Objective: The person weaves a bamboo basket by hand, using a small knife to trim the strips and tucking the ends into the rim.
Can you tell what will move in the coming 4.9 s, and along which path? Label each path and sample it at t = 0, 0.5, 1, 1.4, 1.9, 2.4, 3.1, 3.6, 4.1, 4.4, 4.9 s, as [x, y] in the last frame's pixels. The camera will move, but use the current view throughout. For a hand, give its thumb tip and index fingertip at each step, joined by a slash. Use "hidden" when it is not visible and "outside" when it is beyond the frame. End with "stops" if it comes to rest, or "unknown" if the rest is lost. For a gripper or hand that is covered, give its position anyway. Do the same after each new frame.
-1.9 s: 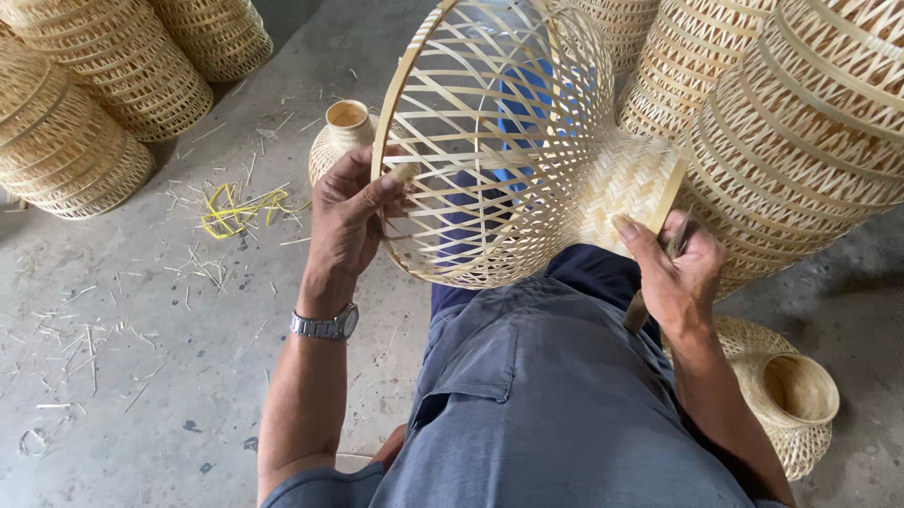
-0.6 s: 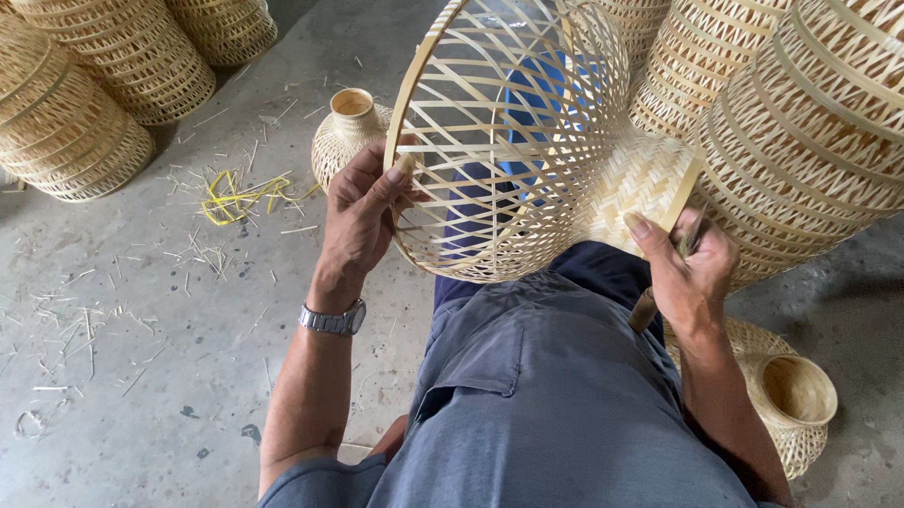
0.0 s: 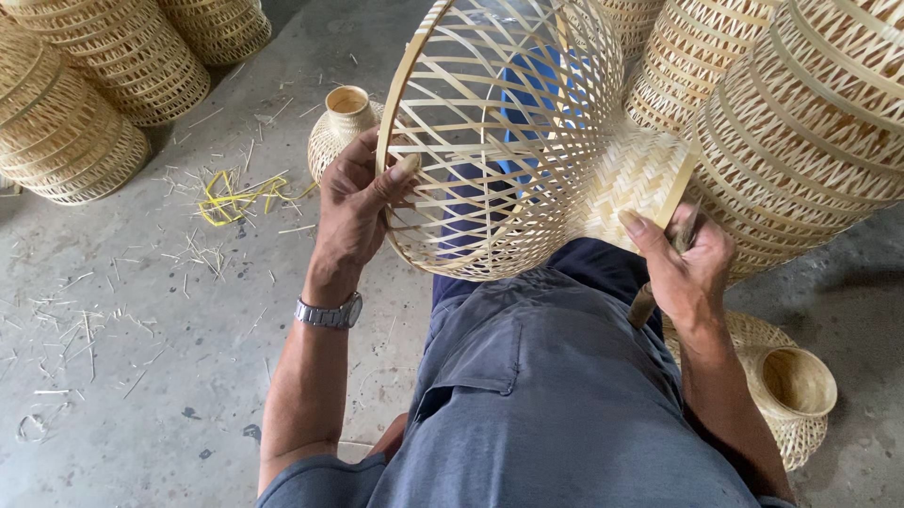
open-weave flared bamboo basket: [525, 138] [529, 134] [548, 129] [549, 132] [544, 131] [558, 129] [556, 131] [559, 132] [570, 136] [567, 139] [526, 144]
small knife with wooden handle: [664, 268] [635, 244] [601, 215] [608, 209] [613, 208] [600, 205] [612, 211] [608, 199] [590, 154] [594, 157] [641, 144]
left hand: [402, 165]/[403, 127] [419, 164]/[411, 114] [439, 179]/[428, 122] [451, 185]/[438, 121] [441, 187]/[427, 119] [451, 193]/[439, 124] [445, 193]/[422, 112] [453, 196]/[403, 102] [467, 204]/[425, 109] [461, 205]/[422, 111] [421, 173]/[389, 91]
right hand: [637, 218]/[655, 249] [636, 211]/[656, 206] [518, 197]/[535, 164] [527, 198]/[523, 162] [540, 173]/[554, 144] [501, 187]/[516, 146] [533, 191]/[527, 152] [513, 180]/[519, 148] [495, 149]/[491, 122] [492, 159]/[491, 134] [532, 120]/[557, 106]

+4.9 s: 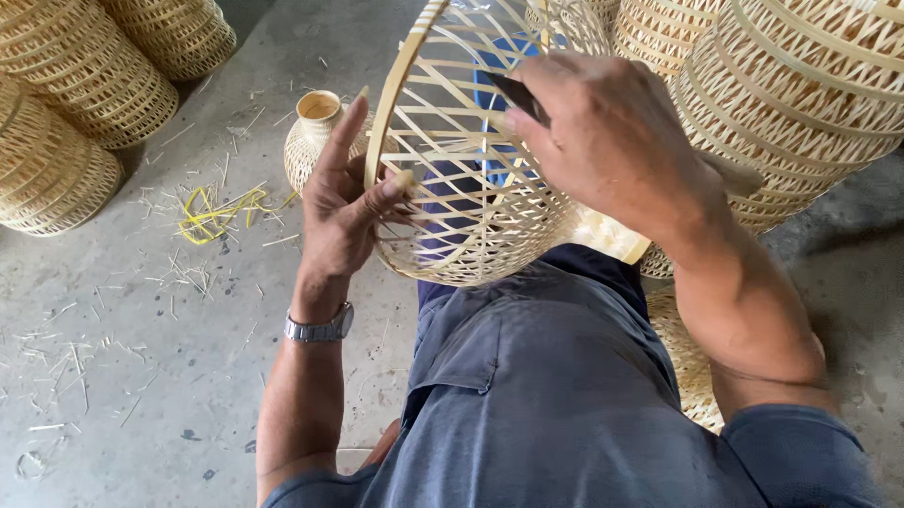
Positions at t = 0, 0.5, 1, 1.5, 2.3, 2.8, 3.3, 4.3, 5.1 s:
open-weave flared bamboo basket: [501, 141] [490, 134] [489, 128] [486, 129] [459, 132] [463, 127] [460, 131] [480, 120] [474, 119]
small knife with wooden handle: [614, 133] [589, 193] [558, 190] [555, 189] [639, 137] [652, 156] [636, 211] [648, 207] [645, 203]
left hand: [398, 180]/[359, 100] [373, 168]/[337, 97] [379, 165]/[341, 92] [381, 166]/[336, 93] [345, 164]/[305, 99] [338, 168]/[304, 105] [340, 164]/[310, 105] [328, 137]/[333, 114] [345, 138]/[333, 114]
right hand: [504, 118]/[527, 102] [497, 202]/[503, 167] [455, 185]/[474, 166] [466, 189]/[472, 164] [585, 135]/[621, 110] [606, 142]/[650, 99] [582, 172]/[602, 183] [604, 171]/[623, 186] [597, 167]/[610, 175]

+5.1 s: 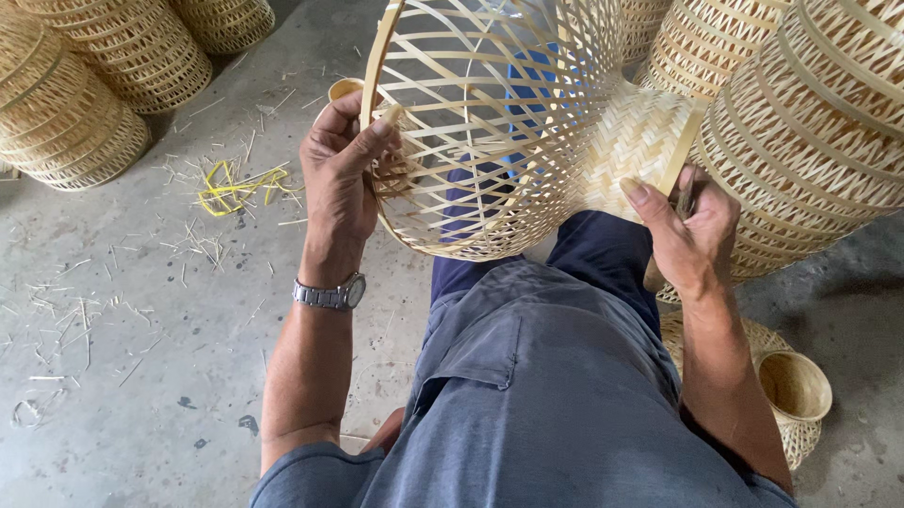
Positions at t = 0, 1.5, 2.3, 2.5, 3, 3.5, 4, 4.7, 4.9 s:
open-weave flared bamboo basket: [517, 120] [548, 104] [539, 100] [537, 102] [541, 101] [532, 103] [534, 111] stops
left hand: [388, 123]/[378, 97] [397, 129]/[403, 97] [386, 133]/[387, 107] [383, 136]/[386, 101] [382, 127]/[389, 95] [384, 127]/[389, 109] [390, 126]/[395, 99] [441, 146]/[377, 69] [408, 117]/[397, 81]
right hand: [632, 184]/[642, 193] [659, 177]/[658, 188] [649, 183]/[662, 209] [648, 184]/[660, 206] [648, 183]/[653, 197] [638, 186]/[645, 196] [645, 182]/[647, 194] stops

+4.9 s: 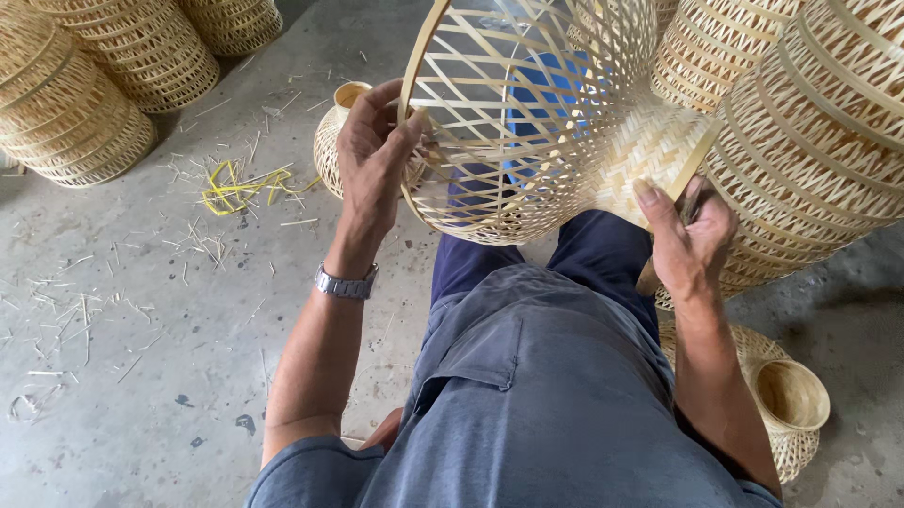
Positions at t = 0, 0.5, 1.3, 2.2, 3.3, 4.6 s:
open-weave flared bamboo basket: [545, 113] [534, 119] [544, 118] [540, 122] [548, 125] [552, 131]
small knife with wooden handle: [672, 237] [664, 237] [668, 238] [667, 241] [687, 201] [692, 256]
left hand: [418, 119]/[408, 84] [396, 131]/[399, 93] [402, 146]/[409, 102] [399, 135]/[402, 113] [431, 140]/[427, 82] [468, 42]/[489, 44]
right hand: [649, 189]/[654, 201] [631, 191]/[641, 193] [648, 190]/[651, 201] [650, 193]/[654, 208] [665, 140]/[674, 143] [667, 191]/[670, 209]

